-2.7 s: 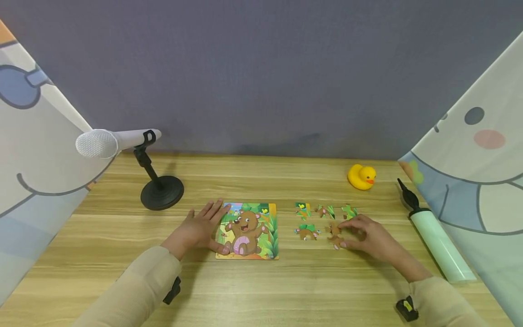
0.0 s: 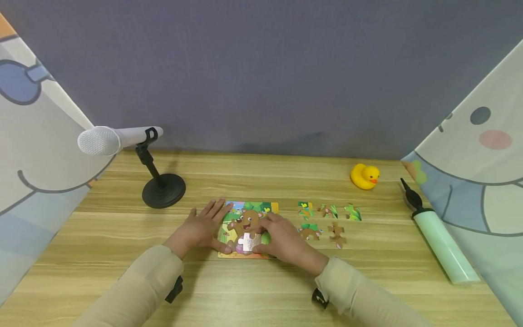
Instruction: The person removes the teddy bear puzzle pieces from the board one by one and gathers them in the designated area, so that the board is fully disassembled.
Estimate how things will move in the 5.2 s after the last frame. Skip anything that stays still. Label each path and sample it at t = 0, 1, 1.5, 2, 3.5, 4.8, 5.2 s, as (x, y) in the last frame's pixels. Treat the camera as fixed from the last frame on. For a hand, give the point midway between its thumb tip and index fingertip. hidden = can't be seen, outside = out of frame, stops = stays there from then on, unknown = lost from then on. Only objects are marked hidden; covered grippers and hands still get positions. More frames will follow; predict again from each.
pink and brown belly puzzle piece: (249, 242) (255, 239) (267, 233) (291, 227) (359, 232) hidden (359, 232)
right hand: (254, 248) (260, 243) (271, 238) (296, 232) (368, 238) (314, 223) (282, 225)

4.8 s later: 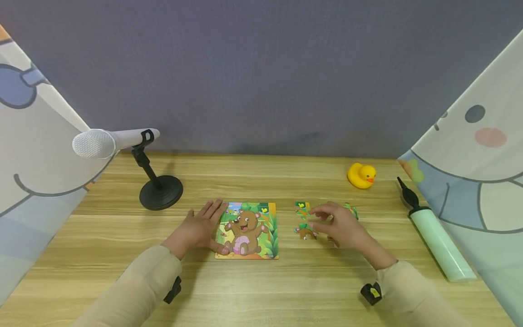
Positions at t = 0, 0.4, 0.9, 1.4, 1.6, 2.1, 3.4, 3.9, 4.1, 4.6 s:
blue and green corner puzzle piece: (232, 212) (232, 212) (232, 212) (232, 211) (231, 211) (234, 212) (249, 215) (268, 220) (278, 223) (301, 238)
right hand: (311, 223) (279, 225) (246, 226) (236, 225) (236, 226) (236, 217) (252, 219) (273, 225) (285, 228) (308, 245)

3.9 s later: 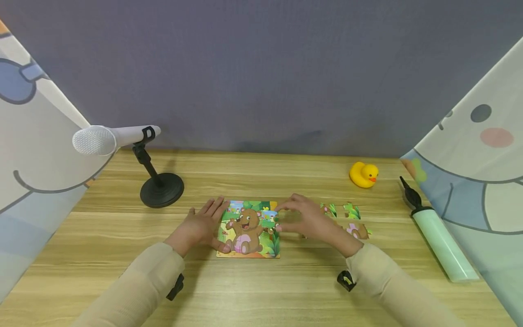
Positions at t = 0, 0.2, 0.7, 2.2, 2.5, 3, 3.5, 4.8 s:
blue and green corner puzzle piece: (270, 219) (280, 222) (303, 238) (312, 256) stops
right hand: (274, 224) (287, 228) (309, 244) (316, 251) (307, 236) (279, 233) (254, 231) (234, 230)

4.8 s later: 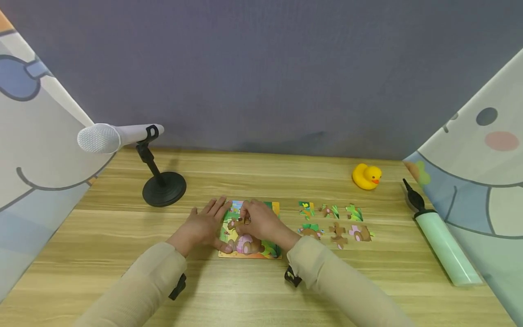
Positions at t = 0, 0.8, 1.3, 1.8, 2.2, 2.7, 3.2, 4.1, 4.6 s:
brown and yellow paw puzzle piece: (235, 226) (237, 221) (243, 221) (244, 221) (251, 221) (264, 221) (292, 227) (339, 246) (345, 259)
right hand: (237, 230) (236, 224) (240, 226) (243, 226) (248, 226) (264, 227) (293, 231) (344, 251) (351, 266)

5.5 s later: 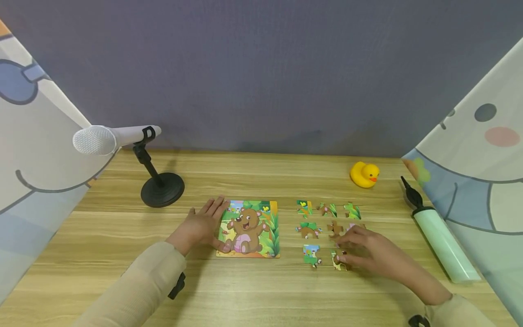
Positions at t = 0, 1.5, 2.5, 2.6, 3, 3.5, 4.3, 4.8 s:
yellow corner puzzle piece with foot: (230, 243) (230, 243) (230, 242) (230, 242) (234, 239) (237, 237) (252, 235) (282, 229)
right hand: (340, 256) (249, 242) (234, 250) (234, 250) (238, 247) (239, 242) (254, 245) (285, 237)

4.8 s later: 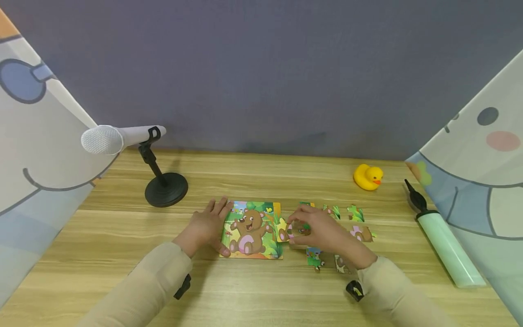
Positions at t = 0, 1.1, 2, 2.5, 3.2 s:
yellow corner puzzle piece with foot: (286, 231) (358, 244) (373, 260) stops
right hand: (288, 238) (368, 254) (384, 271) (383, 271) (377, 260)

